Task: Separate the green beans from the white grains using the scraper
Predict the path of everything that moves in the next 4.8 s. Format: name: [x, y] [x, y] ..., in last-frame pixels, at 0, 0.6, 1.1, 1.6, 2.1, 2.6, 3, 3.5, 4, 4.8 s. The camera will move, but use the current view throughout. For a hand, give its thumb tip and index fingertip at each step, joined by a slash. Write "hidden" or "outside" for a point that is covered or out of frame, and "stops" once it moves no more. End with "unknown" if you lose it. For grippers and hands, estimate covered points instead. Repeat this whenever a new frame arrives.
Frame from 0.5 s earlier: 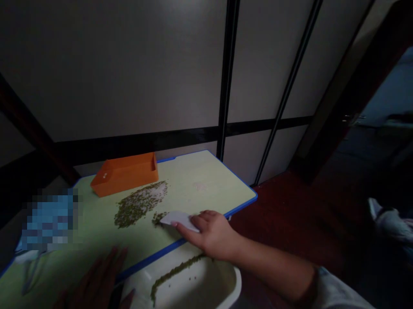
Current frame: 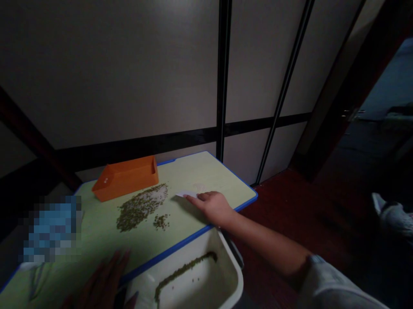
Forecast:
white plastic scraper: [189, 196] [195, 193] [176, 196] [175, 206] [179, 200] [182, 205] [186, 203] [187, 206] stops
right hand: [198, 206]/[185, 197] [203, 186]/[196, 179] [179, 186]/[171, 185] [177, 194]/[170, 192] [181, 191]/[177, 187] [182, 195]/[178, 193] [184, 192]/[181, 191] [184, 197]/[182, 195] stops

